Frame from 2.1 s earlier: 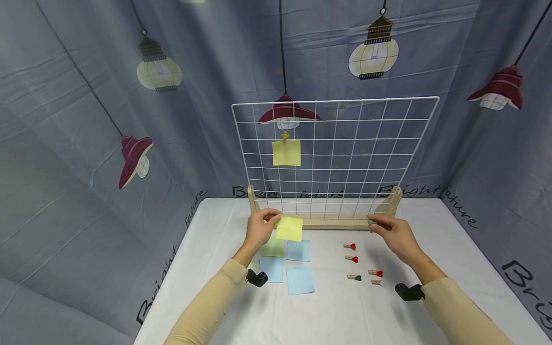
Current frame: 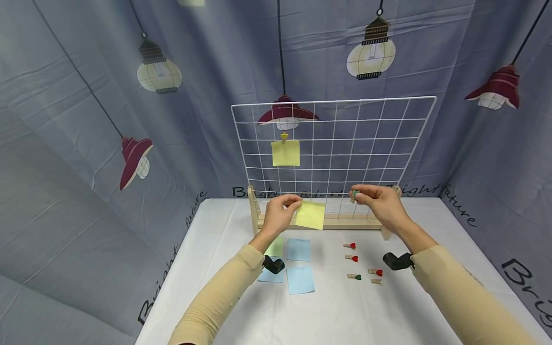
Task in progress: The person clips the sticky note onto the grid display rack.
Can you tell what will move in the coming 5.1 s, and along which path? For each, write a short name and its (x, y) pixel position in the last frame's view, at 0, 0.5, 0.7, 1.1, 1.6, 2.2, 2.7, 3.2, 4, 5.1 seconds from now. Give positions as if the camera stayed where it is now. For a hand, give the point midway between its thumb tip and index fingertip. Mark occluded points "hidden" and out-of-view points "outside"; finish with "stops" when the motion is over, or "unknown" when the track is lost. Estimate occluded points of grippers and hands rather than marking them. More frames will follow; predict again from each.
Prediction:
yellow sticky note: (310, 216) (313, 210) (313, 208) (314, 198) (317, 185) (322, 169) (323, 161) (321, 156) stops
wooden clip with teal-green top: (354, 196) (348, 184) (345, 179) (342, 170) (338, 159) (336, 150) (334, 143) (330, 138) (326, 138) (324, 138)
left hand: (309, 201) (311, 197) (312, 194) (311, 186) (314, 171) (320, 158) (317, 148) (314, 143) stops
right hand: (360, 191) (356, 181) (354, 176) (352, 166) (348, 155) (346, 146) (345, 137) (340, 133) (336, 133) (331, 133)

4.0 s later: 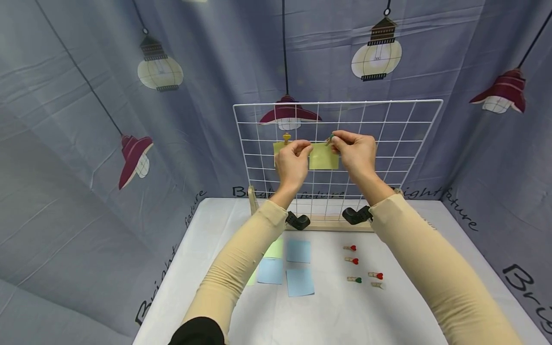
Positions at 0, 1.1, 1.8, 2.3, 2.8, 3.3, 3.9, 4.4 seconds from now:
left hand: (318, 143) (320, 142) (319, 143) (320, 150) (318, 156) (313, 164) (299, 174) (286, 185)
right hand: (339, 135) (335, 134) (335, 133) (338, 137) (343, 146) (349, 159) (365, 173) (371, 181)

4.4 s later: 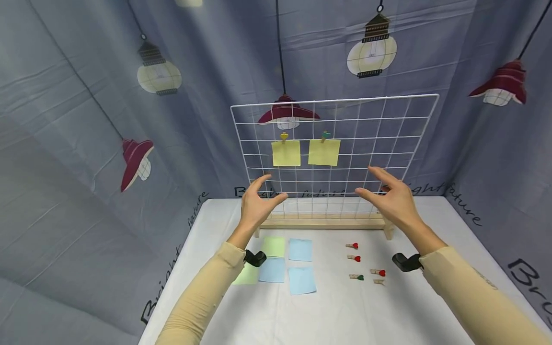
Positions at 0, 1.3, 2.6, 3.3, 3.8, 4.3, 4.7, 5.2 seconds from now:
left hand: (285, 184) (271, 205) (259, 235) (254, 247) (253, 254) (254, 261) stops
right hand: (370, 178) (385, 202) (390, 215) (388, 222) (388, 224) (390, 229) (390, 231) (389, 235)

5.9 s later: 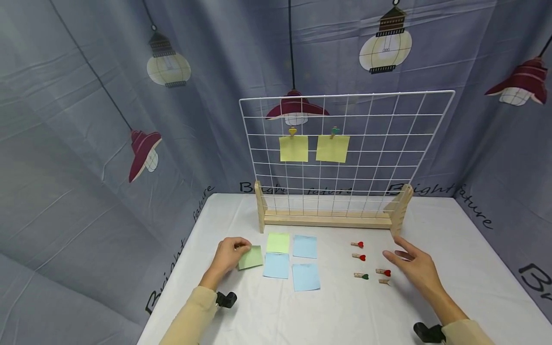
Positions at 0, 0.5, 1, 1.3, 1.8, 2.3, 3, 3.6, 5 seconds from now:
light green sticky note: (251, 257) (259, 251) (273, 246) (278, 242) (284, 238) (290, 237) (296, 231) (300, 228) (323, 217)
wooden clip with red heart: (384, 272) (384, 272) (384, 272) (384, 272) (382, 272) (383, 273) (383, 263) (376, 240) (375, 199)
left hand: (257, 247) (266, 240) (279, 235) (284, 232) (290, 227) (297, 226) (301, 224) (305, 221) (323, 207)
right hand: (397, 244) (395, 249) (394, 257) (395, 264) (396, 271) (396, 273) (395, 262) (387, 238) (387, 196)

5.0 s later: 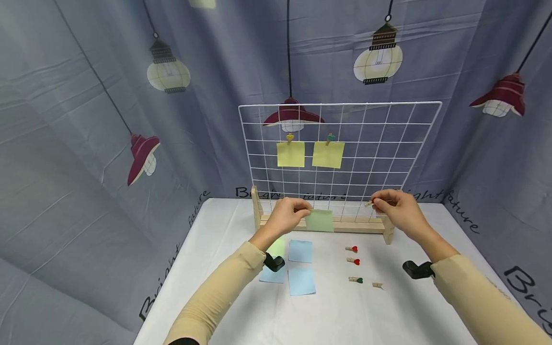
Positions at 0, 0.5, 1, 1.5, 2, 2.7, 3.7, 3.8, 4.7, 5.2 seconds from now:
light green sticky note: (319, 220) (323, 218) (330, 212) (339, 204) (344, 197) (353, 183) (363, 165) (365, 164) (367, 158) (366, 157)
wooden clip with red heart: (369, 202) (367, 197) (372, 190) (378, 183) (377, 174) (377, 165) (377, 147) (377, 146) (379, 141) (373, 140)
left hand: (319, 211) (323, 207) (332, 201) (340, 194) (345, 186) (354, 170) (363, 154) (364, 153) (368, 147) (365, 147)
right hand: (380, 200) (377, 193) (381, 185) (385, 179) (385, 170) (388, 161) (388, 143) (388, 142) (389, 138) (383, 136)

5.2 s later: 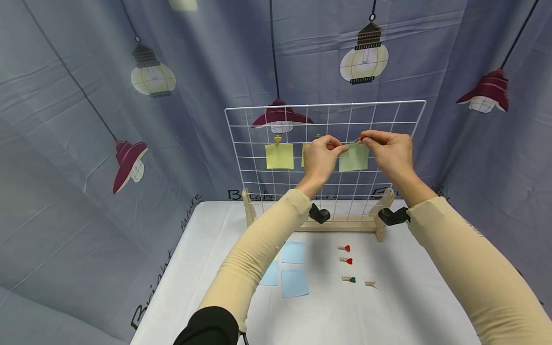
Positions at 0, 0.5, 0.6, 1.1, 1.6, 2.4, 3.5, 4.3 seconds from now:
left hand: (353, 147) (353, 146) (353, 146) (353, 146) (352, 150) (347, 155) (315, 174) (293, 190)
right hand: (370, 136) (366, 135) (365, 136) (365, 133) (368, 131) (374, 135) (371, 158) (372, 177)

